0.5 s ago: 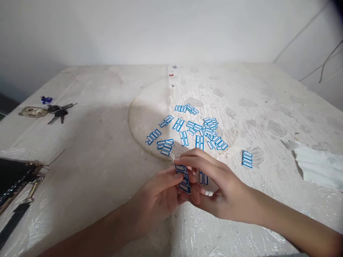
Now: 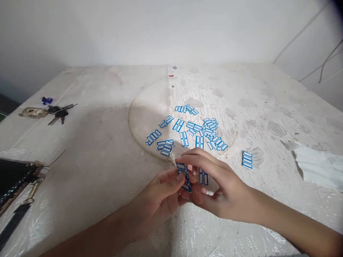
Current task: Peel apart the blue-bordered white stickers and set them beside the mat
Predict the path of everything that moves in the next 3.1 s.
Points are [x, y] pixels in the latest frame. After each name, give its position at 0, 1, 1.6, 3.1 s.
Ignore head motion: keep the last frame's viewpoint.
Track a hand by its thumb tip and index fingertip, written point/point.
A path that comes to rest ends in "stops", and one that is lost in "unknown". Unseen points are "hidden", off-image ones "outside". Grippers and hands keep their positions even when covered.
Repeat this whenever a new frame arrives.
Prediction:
stack of blue-bordered white stickers: [184, 178] [187, 188] [190, 186] [193, 175]
left hand: [184, 172]/[197, 184] [197, 187]/[193, 201] [195, 177]/[198, 193] [196, 174]/[206, 177]
right hand: [191, 191]/[176, 165] [191, 189]/[181, 182] [194, 176]/[187, 183] [188, 186]/[179, 157]

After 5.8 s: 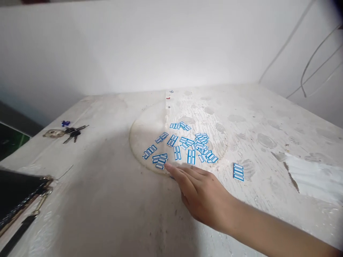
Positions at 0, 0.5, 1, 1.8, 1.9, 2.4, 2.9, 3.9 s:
stack of blue-bordered white stickers: hidden hidden hidden [173, 168] [170, 168] [173, 172] [175, 183] [190, 178]
blue-bordered sticker sheet 1: hidden hidden hidden hidden hidden [201, 149] [202, 150] [188, 173]
right hand: [186, 184]/[168, 167] [186, 188]/[166, 172] [185, 182]/[168, 165] [178, 178]/[167, 155] [176, 183]/[167, 156] [213, 155]/[206, 150] [210, 153]/[202, 151] [190, 169]/[189, 175]

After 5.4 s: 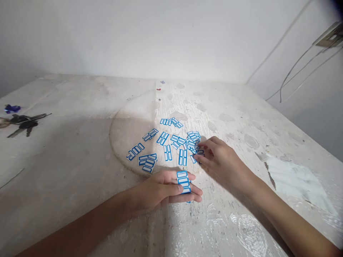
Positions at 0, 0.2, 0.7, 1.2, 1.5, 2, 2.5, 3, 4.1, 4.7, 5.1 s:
blue-bordered sticker sheet 2: [200, 153] [200, 155] [202, 157] [212, 158] [215, 156] stops
blue-bordered sticker sheet 3: hidden hidden hidden hidden hidden hidden [192, 145] [190, 145] [181, 176] [181, 176] hidden
left hand: [187, 186]/[195, 181] [188, 186]/[195, 180] [188, 185]/[195, 179] [190, 185]/[196, 180] [190, 185]/[196, 179] [189, 185]/[195, 179] [188, 185]/[195, 179] [188, 185]/[194, 179] [188, 185]/[200, 173] [189, 186]/[197, 176] [188, 184]/[198, 175]
right hand: [199, 155]/[198, 150] [198, 157]/[199, 153] [207, 161]/[201, 160] [219, 159]/[213, 162] [221, 159]/[221, 162] [204, 161]/[206, 164] [192, 149]/[191, 142] [190, 144]/[193, 145] [192, 188]/[187, 180] [194, 191]/[187, 187] [187, 193]/[186, 182]

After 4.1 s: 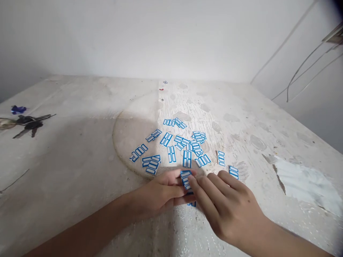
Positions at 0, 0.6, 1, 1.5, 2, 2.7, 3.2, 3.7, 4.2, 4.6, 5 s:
blue-bordered sticker sheet 4: hidden hidden [198, 137] [199, 134] [201, 135] [187, 182] [188, 183] hidden hidden hidden hidden
blue-bordered sticker sheet 5: hidden hidden hidden hidden hidden [201, 137] [201, 137] [201, 137] [202, 135] [215, 129] [214, 150]
left hand: [194, 188]/[206, 176] [195, 189]/[203, 179] [194, 187]/[204, 178] [192, 187]/[195, 176] [193, 187]/[196, 176] [193, 193]/[207, 179] [192, 189]/[207, 174] [191, 186]/[196, 176] stops
right hand: [199, 192]/[192, 182] [200, 194]/[192, 190] [193, 196]/[191, 185] [198, 138]/[194, 133] [201, 131]/[202, 133] [190, 175]/[187, 179] [189, 173]/[182, 176] [209, 136]/[204, 136] [200, 137]/[203, 134] [215, 127]/[214, 127] [206, 136]/[204, 131]

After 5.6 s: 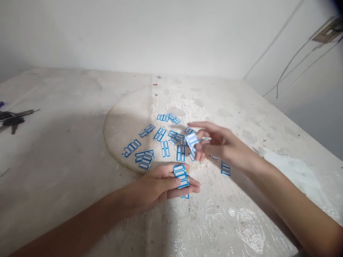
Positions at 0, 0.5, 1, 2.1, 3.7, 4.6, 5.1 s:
stack of blue-bordered white stickers: [181, 176] [182, 179] [182, 180] [187, 185] hidden [143, 177] [143, 181]
blue-bordered sticker sheet 6: [192, 141] [181, 175] [180, 177] hidden hidden hidden hidden
left hand: [185, 179]/[192, 171] [183, 185]/[199, 174] [185, 183]/[200, 174] [192, 188]/[200, 174] unknown
right hand: [197, 145]/[189, 130] [183, 171]/[179, 171] [181, 171]/[175, 172] [192, 184]/[184, 178] unknown

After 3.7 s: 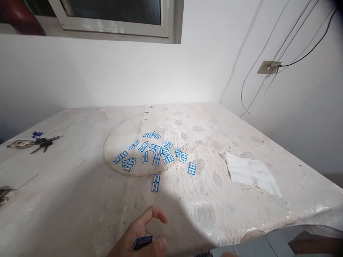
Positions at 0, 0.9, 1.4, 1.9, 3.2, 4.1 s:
stack of blue-bordered white stickers: hidden [123, 174] [122, 176] [125, 178] [122, 178] [130, 191]
blue-bordered sticker sheet 7: hidden hidden hidden [154, 153] [161, 152] [130, 187]

